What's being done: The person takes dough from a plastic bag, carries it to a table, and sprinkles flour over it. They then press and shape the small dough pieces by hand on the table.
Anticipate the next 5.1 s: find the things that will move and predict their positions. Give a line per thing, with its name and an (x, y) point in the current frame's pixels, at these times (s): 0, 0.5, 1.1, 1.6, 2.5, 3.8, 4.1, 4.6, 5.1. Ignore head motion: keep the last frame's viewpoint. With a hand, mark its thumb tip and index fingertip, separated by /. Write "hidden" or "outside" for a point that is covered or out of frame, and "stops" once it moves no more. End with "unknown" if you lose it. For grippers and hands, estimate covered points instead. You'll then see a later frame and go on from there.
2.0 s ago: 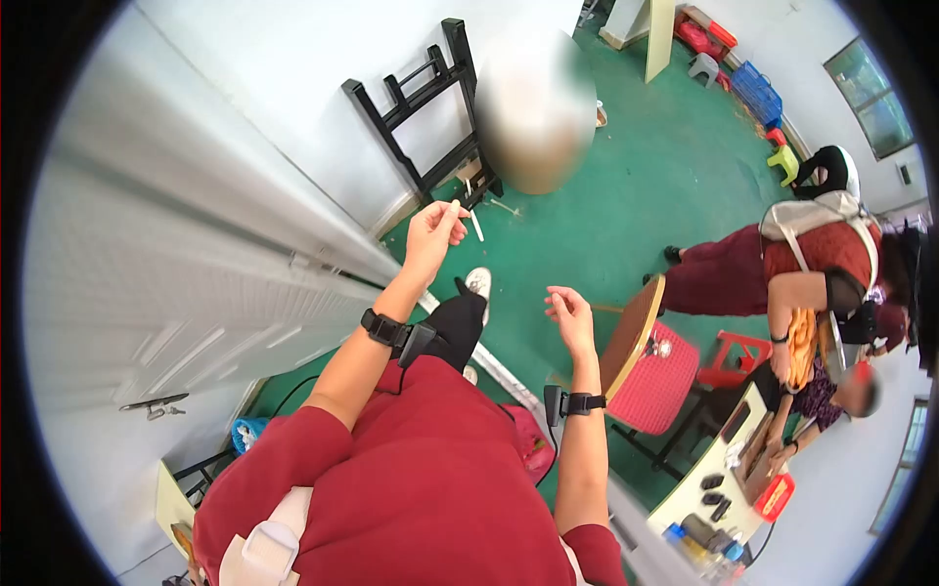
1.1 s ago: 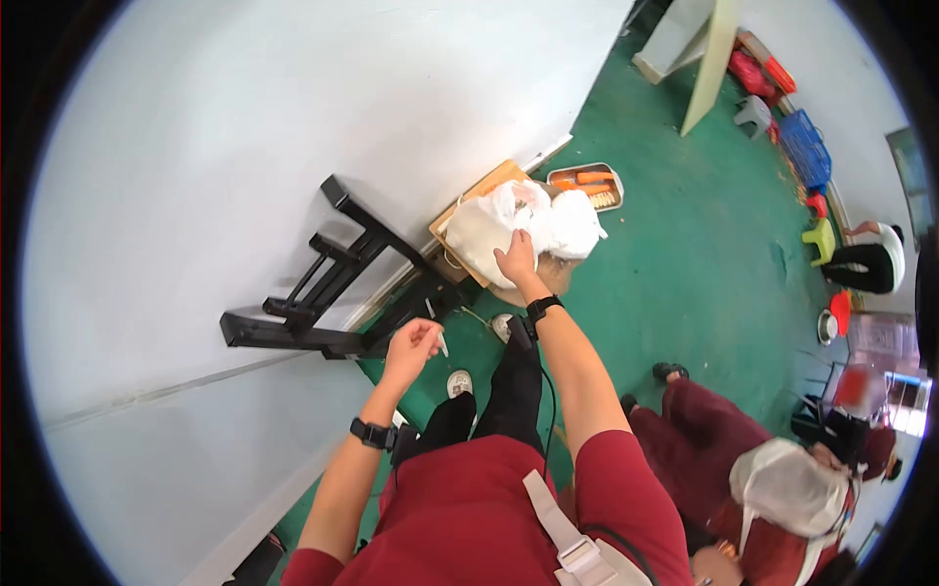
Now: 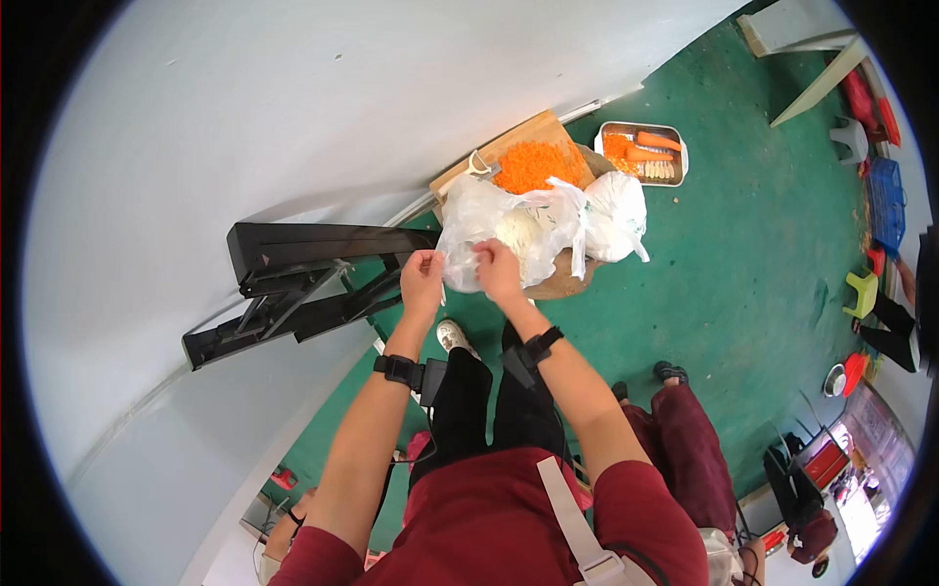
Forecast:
small white stick: (443, 294) (432, 285) hidden hidden hidden hidden hidden (374, 360) hidden
white plastic bag of flour: (502, 231) (475, 231) (480, 232) (481, 238) (504, 241) stops
handful of flour: hidden hidden hidden hidden hidden hidden hidden (464, 330) (356, 471)
handful of flour: hidden hidden hidden hidden hidden hidden hidden (493, 309) (373, 433)
left hand: (440, 254)/(440, 257) (418, 248)/(419, 252) (426, 260)/(426, 264) (423, 259)/(422, 260) (503, 246)/(492, 243) (503, 231)/(503, 244) (508, 256)/(510, 272) (455, 296)/(457, 317) (340, 460)/(350, 474)
right hand: (481, 256)/(476, 245) (482, 249)/(496, 235) (485, 235)/(483, 231) (487, 236)/(490, 235) (527, 245)/(525, 261) (533, 244)/(525, 254) (519, 254)/(514, 263) (475, 285)/(481, 300) (353, 428)/(367, 432)

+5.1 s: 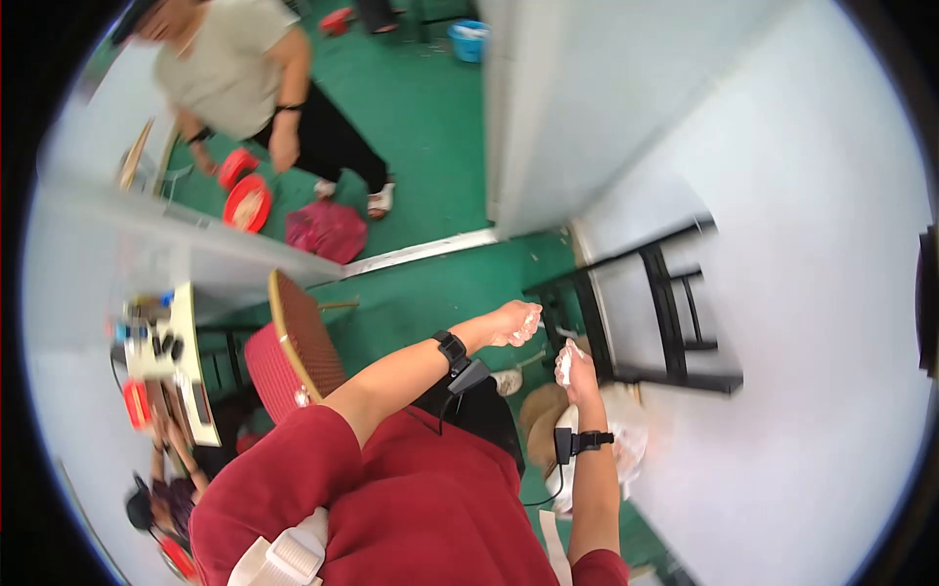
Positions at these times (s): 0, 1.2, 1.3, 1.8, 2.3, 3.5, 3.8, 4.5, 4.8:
handful of flour: (527, 325) (380, 110) (384, 91) (370, 35) (293, 46) (193, 79) (195, 62) (232, 13) (251, 4)
handful of flour: (565, 365) (390, 74) (392, 58) (372, 9) (300, 10) (213, 32) (202, 36) outside outside
left hand: (540, 307)/(527, 319) (361, 73)/(359, 76) (365, 54)/(362, 58) (355, 10)/(353, 10) (278, 27)/(277, 27) (186, 67)/(185, 67) (191, 50)/(190, 50) (227, 5)/(225, 5) outside
right hand: (569, 340)/(564, 356) (386, 67)/(386, 71) (386, 51)/(386, 55) (368, 5)/(368, 7) (293, 11)/(294, 11) unknown

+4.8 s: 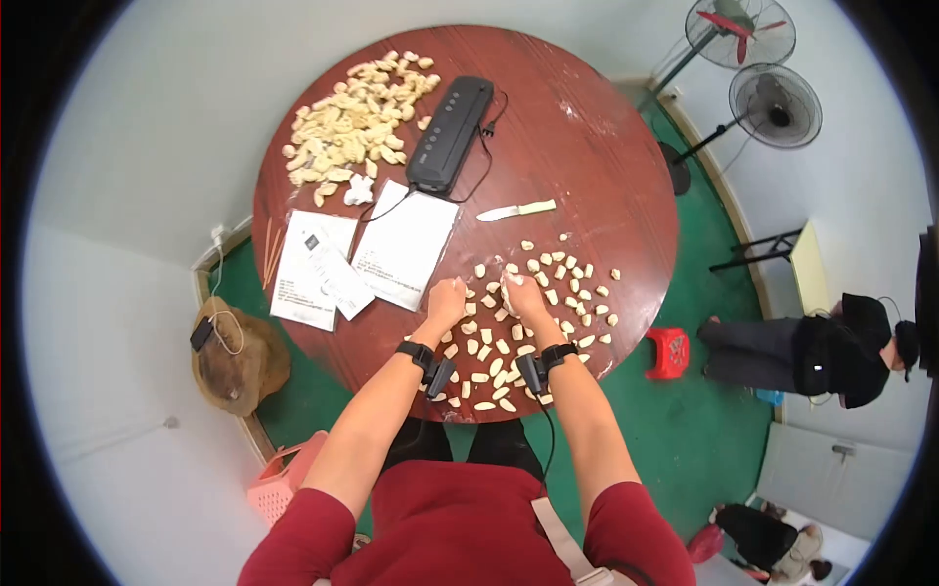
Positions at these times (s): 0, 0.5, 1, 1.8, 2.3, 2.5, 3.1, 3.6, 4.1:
handful of flour: (459, 293) (482, 270) (481, 261) (488, 244) stops
handful of flour: (508, 290) (512, 264) (564, 280) (558, 297) (540, 250) (577, 263) (522, 293) (462, 315) (511, 275)
left hand: (460, 276)/(460, 292) (489, 246)/(479, 255) (488, 242)/(481, 244) (497, 233)/(497, 227) (495, 244)/(503, 233) (492, 252)/(500, 242) (453, 306)/(458, 282) (417, 367)/(401, 341) (455, 342)/(451, 320)
right hand: (504, 273)/(503, 284) (510, 251)/(516, 264) (562, 269)/(568, 279) (555, 288)/(562, 295) (539, 256)/(544, 244) (574, 264)/(578, 258) (522, 299)/(522, 283) (465, 318)/(460, 306) (508, 278)/(511, 265)

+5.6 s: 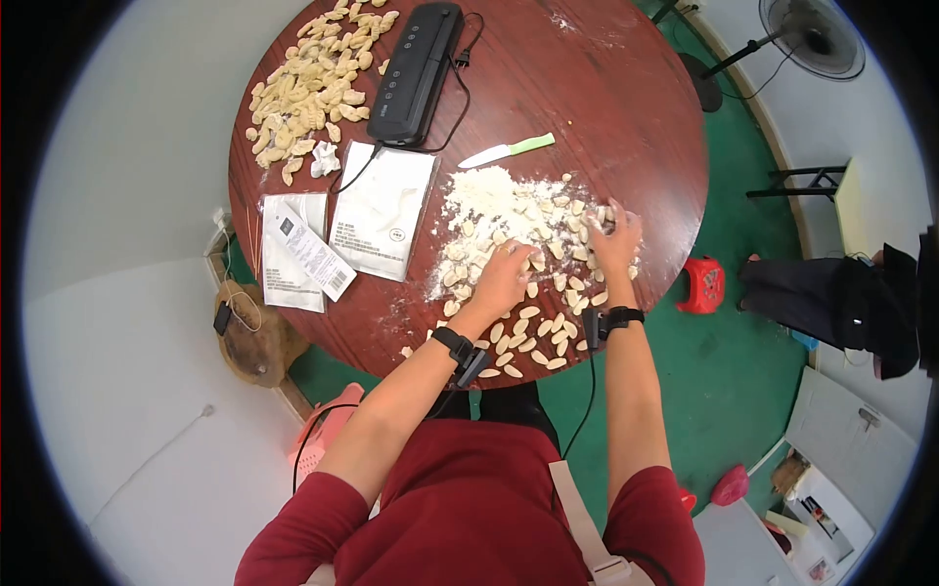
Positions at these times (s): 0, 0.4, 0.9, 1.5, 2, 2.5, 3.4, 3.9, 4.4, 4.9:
batch of small cut dough pieces: (540, 274) (519, 269) (538, 267) (526, 269) (530, 268) (526, 274) (527, 275) (525, 267) (518, 263) (514, 276)
left hand: (524, 273)/(535, 255) (491, 247)/(472, 224) (507, 273)/(499, 245) (517, 265)/(514, 244) (493, 257)/(487, 229) (520, 264)/(519, 238) (523, 296)/(514, 258) (512, 275)/(507, 249) (495, 300)/(460, 262) (446, 307)/(425, 285)
right hand: (589, 218)/(613, 200) (526, 218)/(549, 191) (585, 260)/(608, 226) (533, 267)/(540, 238) (574, 222)/(602, 191) (535, 260)/(533, 243) (547, 276)/(548, 248) (537, 251)/(537, 227) (539, 253)/(556, 229) (583, 300)/(601, 260)

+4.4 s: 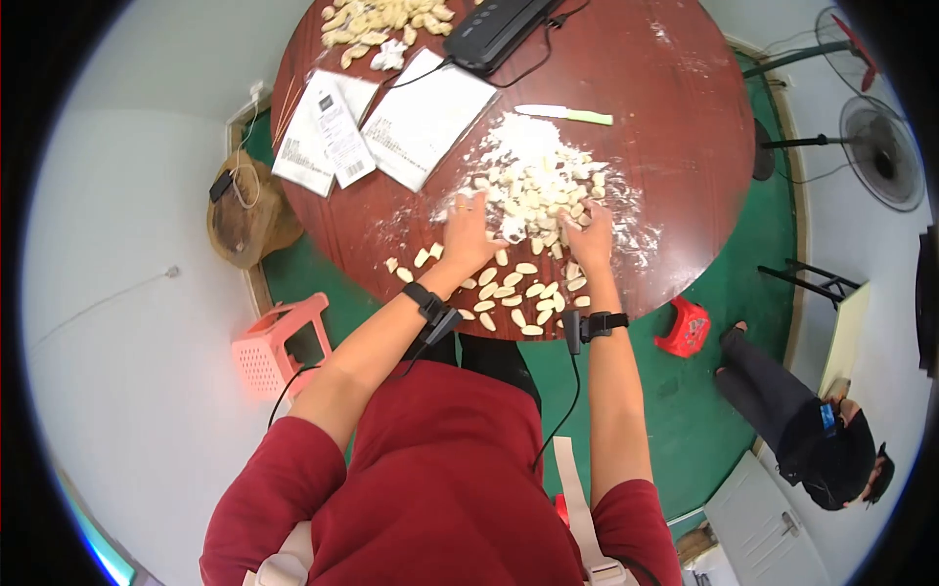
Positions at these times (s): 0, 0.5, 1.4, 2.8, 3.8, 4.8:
left hand: (501, 242)/(482, 192) (451, 230)/(440, 200) (468, 246)/(469, 226) (456, 262)/(439, 252) (484, 276)/(488, 253) (493, 279)/(489, 257)
right hand: (560, 216)/(583, 201) (584, 277)/(615, 246) (548, 241)/(566, 221) (511, 341)/(550, 321) (523, 276)/(555, 250) (496, 279)/(508, 262)

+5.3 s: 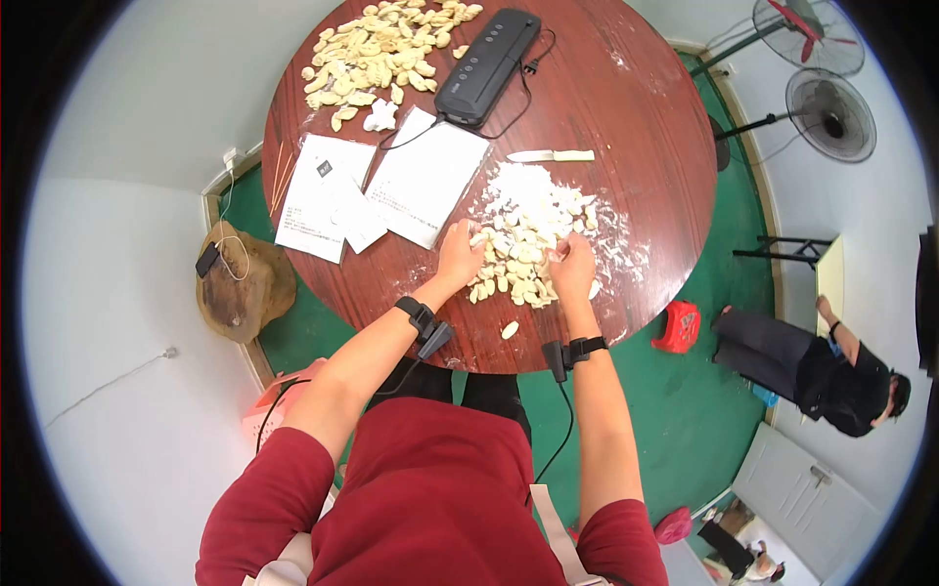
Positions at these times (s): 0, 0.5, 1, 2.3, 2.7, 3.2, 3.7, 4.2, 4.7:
left hand: (485, 242)/(475, 227) (490, 261)/(497, 245) (525, 278)/(533, 266) (496, 295)/(500, 280) (512, 342)/(515, 323) (512, 329)/(516, 317) (490, 261)/(499, 246) (518, 341)/(513, 324) (509, 292)/(513, 282)
right hand: (551, 253)/(563, 250) (536, 202)/(531, 190) (571, 258)/(565, 248) (581, 287)/(574, 272) (553, 300)/(587, 272) (543, 277)/(559, 255) (566, 302)/(588, 280) (540, 302)/(548, 298) (556, 210)/(561, 204)

